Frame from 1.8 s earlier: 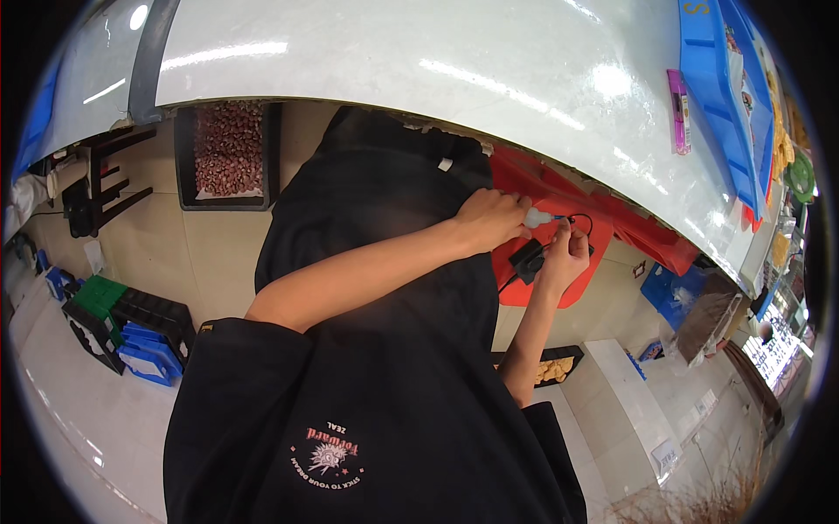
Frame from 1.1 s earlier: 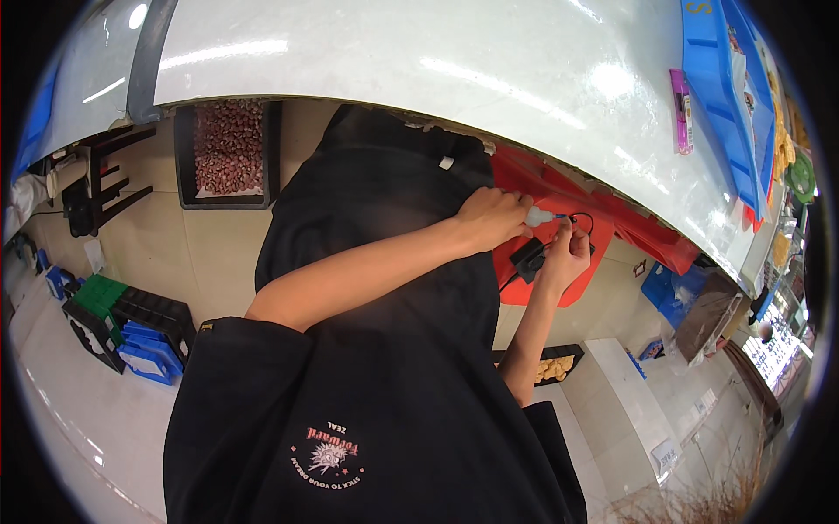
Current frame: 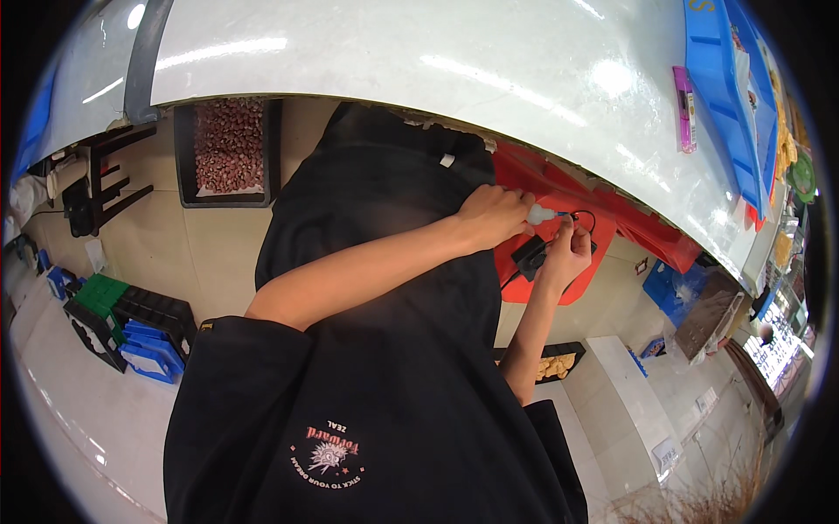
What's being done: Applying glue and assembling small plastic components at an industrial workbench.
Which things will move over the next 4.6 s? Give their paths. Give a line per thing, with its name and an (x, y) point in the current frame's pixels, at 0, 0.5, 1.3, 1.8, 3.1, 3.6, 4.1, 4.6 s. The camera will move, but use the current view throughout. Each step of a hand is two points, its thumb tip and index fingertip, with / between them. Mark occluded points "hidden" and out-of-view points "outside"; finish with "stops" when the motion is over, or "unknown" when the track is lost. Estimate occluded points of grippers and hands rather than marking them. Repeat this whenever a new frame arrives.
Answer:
white glue bottle with blue nozzle: (535, 214) (534, 214) (533, 209) (527, 208) (579, 109) (593, 72) (622, 95) (630, 86)
red lighter: (572, 227) (571, 227) (531, 262) (644, 250) (647, 85) stops
left hand: (528, 235)/(520, 203) (528, 234)/(519, 203) (529, 225)/(520, 202) (530, 224)/(516, 202) (485, 256)/(502, 144) (99, 102)/(124, 53) unknown
right hand: (566, 219)/(563, 225) (569, 216)/(565, 225) (525, 254)/(525, 254) (647, 259)/(662, 244) (571, 126)/(594, 105) (589, 88)/(610, 73) (600, 99)/(642, 93) (613, 86)/(632, 92)

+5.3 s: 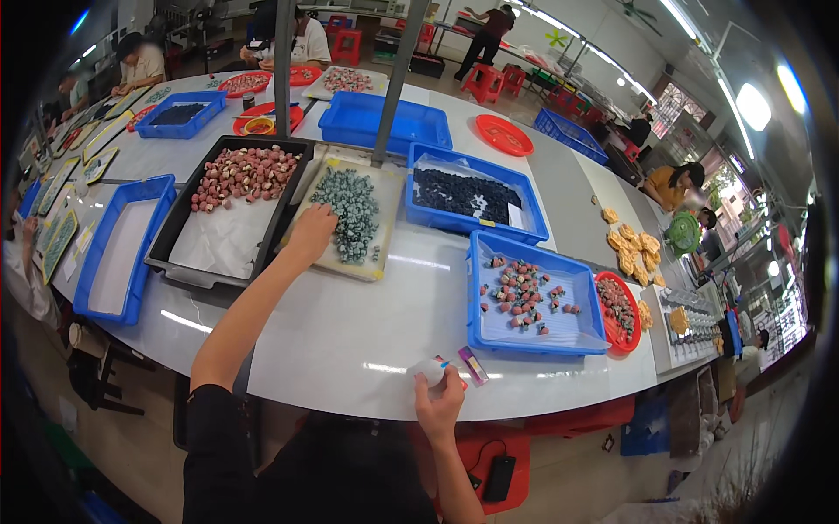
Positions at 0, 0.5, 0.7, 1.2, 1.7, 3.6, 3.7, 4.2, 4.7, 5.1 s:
white glue bottle with blue nozzle: (429, 372) (432, 373) (431, 371) (439, 375) (444, 383) (405, 459) (404, 459) (421, 454) (421, 455) (426, 432)
small teal figurine body: hidden (318, 329) (307, 348) (348, 391) stops
left hand: (327, 232)/(329, 229) (318, 339)/(314, 335) (304, 358)/(302, 350) (298, 371)/(298, 347) (318, 360)/(316, 351) (350, 434)/(349, 416) (351, 438)/(350, 420) (354, 446)/(357, 430) (352, 445)/(355, 434) (333, 432)/(335, 419)
right hand: (421, 377)/(435, 367) (425, 377)/(435, 371) (426, 378)/(436, 371) (435, 381)/(445, 361) (440, 390)/(455, 366) (393, 469)/(406, 443) (392, 469)/(404, 443) (407, 461)/(427, 437) (405, 465)/(424, 441) (424, 437)/(440, 421)

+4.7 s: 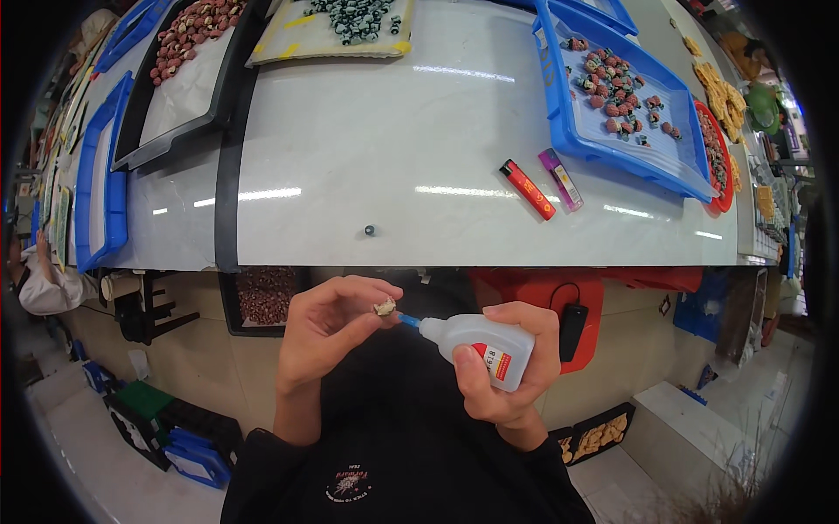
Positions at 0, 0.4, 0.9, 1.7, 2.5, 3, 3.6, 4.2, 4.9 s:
white glue bottle with blue nozzle: (486, 348) (495, 295) (448, 171) (442, 176) stops
pink and cream figurine head: (384, 307) (353, 287) (321, 271) (317, 263) (368, 304) (401, 308) (437, 298) (472, 309) (470, 307)
small teal figurine body: (370, 229) (370, 229) (370, 229) (368, 231) (368, 307) (409, 312) (445, 318) (476, 330) (471, 328)
left hand: (378, 320)/(382, 300) (348, 303)/(349, 280) (317, 283)/(316, 264) (312, 274)/(313, 257) (366, 318)/(373, 286) (396, 317)/(403, 292) (426, 299)/(433, 246) (466, 311)/(479, 268) (458, 307)/(480, 267)
right hand: (459, 358)/(491, 317) (491, 301)/(517, 270) (447, 183)/(475, 162) (387, 241)/(380, 221) (391, 310)/(384, 301) (412, 316)/(417, 315) (426, 332)/(434, 275) (441, 340)/(465, 282) (439, 336)/(463, 283)

